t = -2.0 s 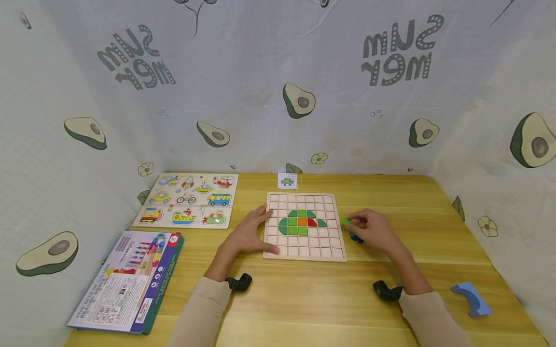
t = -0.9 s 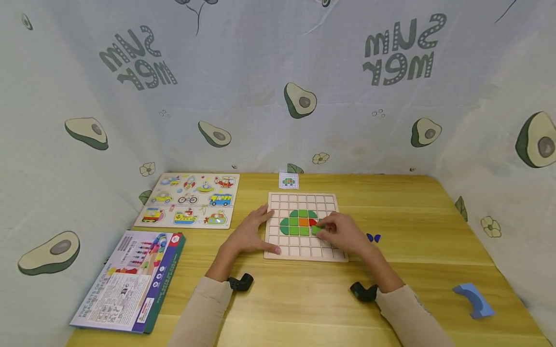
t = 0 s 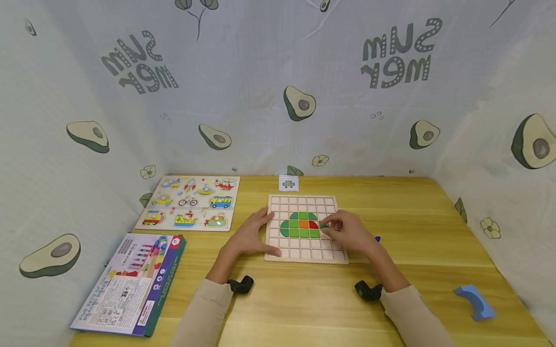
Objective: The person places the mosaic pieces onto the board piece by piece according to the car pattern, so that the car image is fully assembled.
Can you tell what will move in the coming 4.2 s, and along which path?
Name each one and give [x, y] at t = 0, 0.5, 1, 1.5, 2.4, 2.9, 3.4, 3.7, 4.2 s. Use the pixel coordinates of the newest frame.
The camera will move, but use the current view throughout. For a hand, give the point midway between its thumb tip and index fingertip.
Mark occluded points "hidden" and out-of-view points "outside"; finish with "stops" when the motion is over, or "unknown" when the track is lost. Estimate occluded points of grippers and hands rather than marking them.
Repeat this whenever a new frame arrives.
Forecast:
dark green quarter-circle tile: hidden hidden [354, 234] [353, 228] [347, 227] [336, 230] [328, 233] stops
right hand: [334, 230] [353, 226] [366, 232] [366, 228] [359, 228] [348, 232] [339, 235] stops

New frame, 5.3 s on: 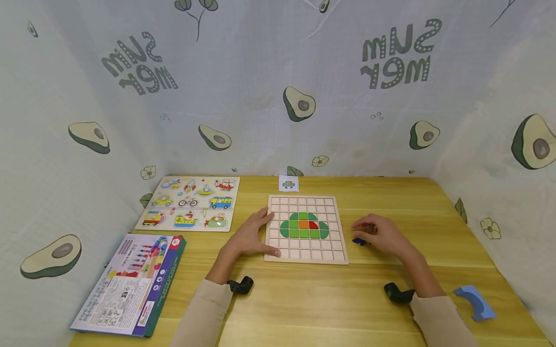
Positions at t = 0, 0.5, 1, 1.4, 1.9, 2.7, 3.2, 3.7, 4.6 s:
dark blue semicircle tile: hidden [370, 241] [369, 237] [369, 236] [359, 231] [321, 229] [301, 233] [294, 238] [295, 240]
right hand: [364, 232] [375, 236] [380, 241] [380, 240] [371, 235] [332, 233] [312, 236] [305, 242] [306, 242]

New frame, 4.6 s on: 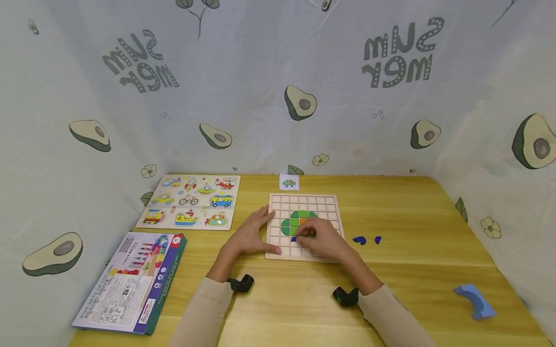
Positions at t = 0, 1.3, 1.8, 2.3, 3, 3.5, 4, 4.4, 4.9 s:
dark blue semicircle tile: [362, 241] [362, 241] [362, 241] [358, 240] [351, 235] [335, 232] [318, 235] [307, 238] [298, 242]
right hand: [307, 241] [374, 235] [375, 243] [370, 244] [363, 240] [347, 238] [329, 240] [317, 243] [308, 246]

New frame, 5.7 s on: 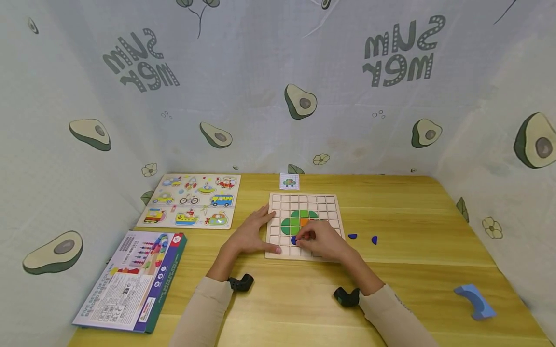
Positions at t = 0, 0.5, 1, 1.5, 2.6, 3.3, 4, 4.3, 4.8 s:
dark blue semicircle tile: [353, 236] [353, 236] hidden hidden [353, 235] [355, 235] [349, 231] [341, 230] [330, 231]
right hand: [306, 244] [314, 242] [342, 237] [359, 236] [366, 236] [368, 238] [361, 235] [354, 234] [342, 236]

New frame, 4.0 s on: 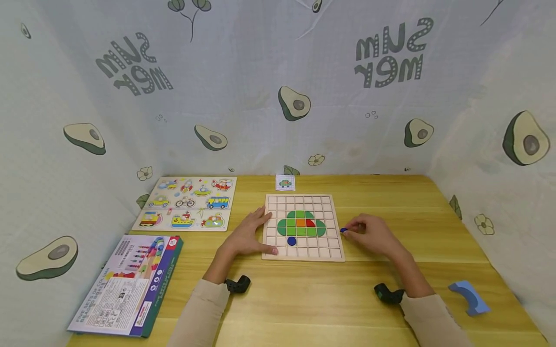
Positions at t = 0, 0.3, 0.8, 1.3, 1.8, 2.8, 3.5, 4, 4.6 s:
dark blue semicircle tile: [344, 230] [336, 229] [325, 231] [315, 236] [312, 238] stops
right hand: [356, 234] [349, 233] [337, 235] [326, 241] [323, 244] [328, 240] [362, 231] [382, 237] [378, 238]

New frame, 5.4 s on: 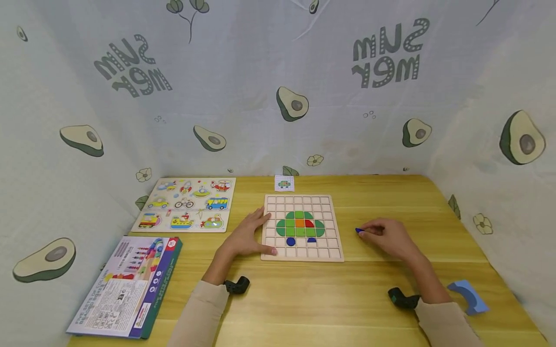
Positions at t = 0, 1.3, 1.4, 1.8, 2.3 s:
dark blue semicircle tile: [360, 230] [320, 238] [316, 239] [312, 244] [311, 244]
right hand: [372, 233] [332, 242] [329, 244] [323, 248] [323, 247]

